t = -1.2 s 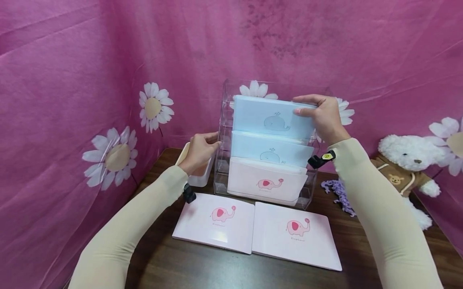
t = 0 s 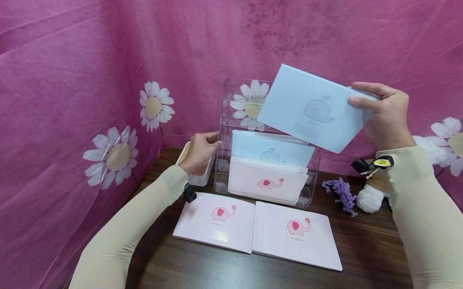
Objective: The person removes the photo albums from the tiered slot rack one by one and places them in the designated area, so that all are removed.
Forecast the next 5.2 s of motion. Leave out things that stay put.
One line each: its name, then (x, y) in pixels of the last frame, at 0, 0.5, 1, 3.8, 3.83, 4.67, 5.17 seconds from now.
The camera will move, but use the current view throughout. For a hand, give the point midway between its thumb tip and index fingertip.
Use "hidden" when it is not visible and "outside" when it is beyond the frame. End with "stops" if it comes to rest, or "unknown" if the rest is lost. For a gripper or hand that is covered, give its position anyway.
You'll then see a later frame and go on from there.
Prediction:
light blue whale photo album: (315, 108) (338, 117) (352, 131) (372, 238) (372, 240) (370, 242) (366, 242)
right hand: (359, 89) (390, 99) (409, 115) unknown

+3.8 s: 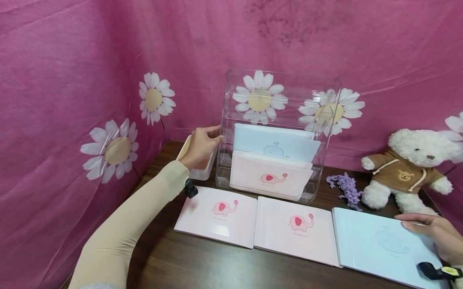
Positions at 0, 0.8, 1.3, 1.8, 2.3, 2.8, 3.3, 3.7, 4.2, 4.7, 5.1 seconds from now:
light blue whale photo album: (386, 245) (383, 245) (356, 243) stops
right hand: (402, 223) (404, 221) (407, 220) (427, 201) (460, 145) (440, 98) (358, 102) (321, 115) (304, 126) (293, 133) (289, 134)

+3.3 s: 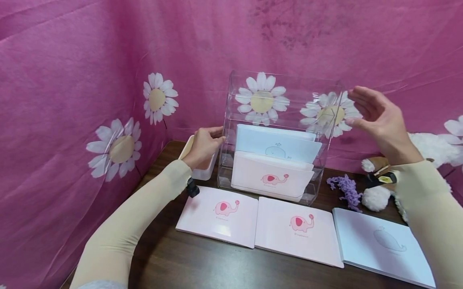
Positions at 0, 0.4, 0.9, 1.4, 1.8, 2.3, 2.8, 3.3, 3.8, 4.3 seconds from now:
right hand: (359, 105) (323, 117) (306, 128) (295, 134) (291, 135) (289, 134) (289, 136) (289, 135) (291, 133) (302, 123)

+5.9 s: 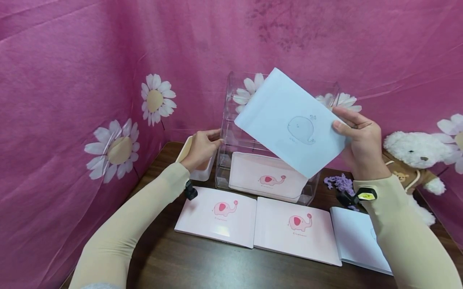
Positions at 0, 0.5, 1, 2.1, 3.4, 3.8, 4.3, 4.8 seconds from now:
light blue whale photo album: (293, 124) (294, 139) (284, 172) (251, 244) (235, 259) stops
right hand: (341, 113) (344, 132) (331, 162) (279, 219) (258, 237) (260, 236) (264, 226) (280, 200)

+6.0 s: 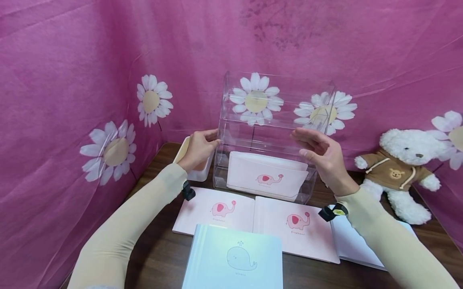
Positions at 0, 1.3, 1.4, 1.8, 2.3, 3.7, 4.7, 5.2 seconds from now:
pink elephant photo album: (266, 176) (264, 177) (264, 178) (262, 177) (261, 175) (261, 171) (278, 158) (297, 155)
right hand: (304, 141) (292, 162) (290, 164) (285, 165) (284, 164) (284, 157) (309, 142) (337, 140)

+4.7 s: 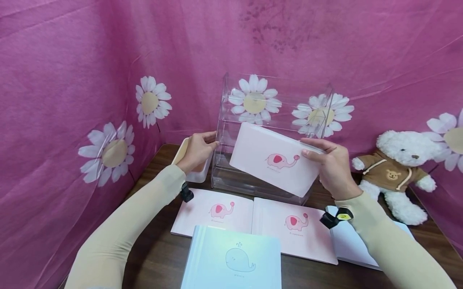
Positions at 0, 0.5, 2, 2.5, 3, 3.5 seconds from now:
pink elephant photo album: (276, 160) (295, 156) (340, 229) (340, 258) hidden hidden
right hand: (307, 143) (334, 142) (389, 213) (381, 237) unknown

